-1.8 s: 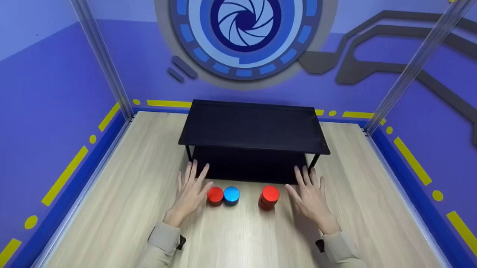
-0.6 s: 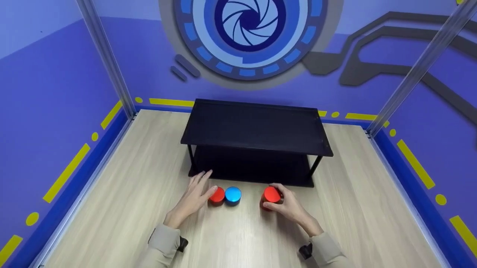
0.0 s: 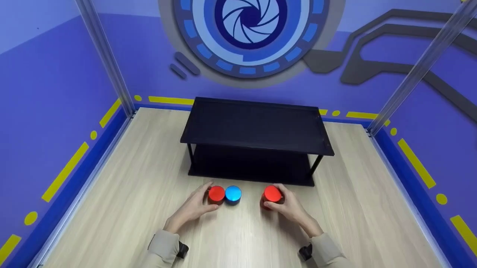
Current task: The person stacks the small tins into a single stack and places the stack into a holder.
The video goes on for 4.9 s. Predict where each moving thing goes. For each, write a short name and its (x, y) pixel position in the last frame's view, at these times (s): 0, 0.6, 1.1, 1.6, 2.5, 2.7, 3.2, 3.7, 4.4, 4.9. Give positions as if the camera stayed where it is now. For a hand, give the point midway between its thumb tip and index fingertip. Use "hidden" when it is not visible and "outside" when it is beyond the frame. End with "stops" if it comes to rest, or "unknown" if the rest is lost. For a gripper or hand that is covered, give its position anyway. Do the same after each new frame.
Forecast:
small red tin: (217, 195) (217, 195) (217, 194) (216, 194) (215, 192) (216, 191) (218, 189) (221, 186) (230, 184) (239, 183)
left hand: (218, 195) (218, 197) (218, 197) (218, 197) (218, 194) (218, 193) (221, 191) (225, 188) (234, 185) (241, 185)

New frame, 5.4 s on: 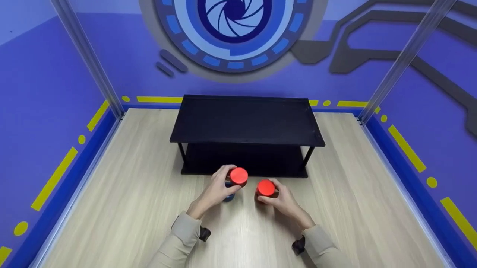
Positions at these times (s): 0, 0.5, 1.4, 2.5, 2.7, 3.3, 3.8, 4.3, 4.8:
small red tin: (238, 177) (246, 177) (260, 176) (268, 181) stops
left hand: (242, 179) (250, 178) (264, 178) (272, 183) (271, 183) (271, 185) (269, 185) (247, 182) (233, 187)

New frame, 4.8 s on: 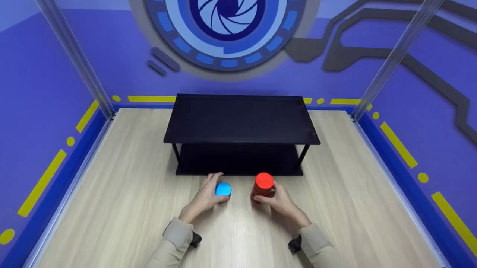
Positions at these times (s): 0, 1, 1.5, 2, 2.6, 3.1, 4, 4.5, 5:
small blue tin: (223, 191) (225, 190) (230, 186) (233, 181) (238, 175) (245, 170) (259, 169) (266, 173) (266, 176)
left hand: (229, 187) (229, 191) (234, 186) (237, 183) (243, 175) (250, 171) (264, 170) (271, 174) (272, 177)

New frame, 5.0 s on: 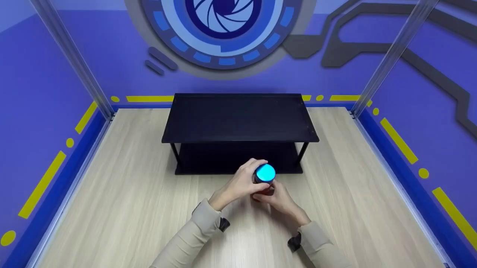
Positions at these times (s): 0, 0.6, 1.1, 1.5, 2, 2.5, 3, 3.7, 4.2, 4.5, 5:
small red tin: (266, 187) (266, 187) (266, 187) (266, 187) (262, 187) (259, 187) (254, 180) (253, 164) (252, 152) (251, 142) (251, 128)
small blue tin: (265, 174) (264, 174) (264, 175) (264, 175) (264, 175) (262, 174) (258, 167) (257, 150) (257, 137) (256, 127) (257, 111)
stack of red tins: (263, 193) (263, 193) (263, 193) (263, 193) (260, 194) (257, 194) (253, 187) (252, 173) (252, 162) (251, 154) (251, 140)
left hand: (271, 175) (270, 175) (265, 179) (261, 192) (261, 193) (259, 193) (255, 189) (254, 176) (255, 165) (254, 159) (253, 146)
right hand: (260, 189) (259, 189) (260, 190) (260, 192) (263, 194) (260, 195) (258, 190) (257, 177) (257, 167) (256, 160) (255, 146)

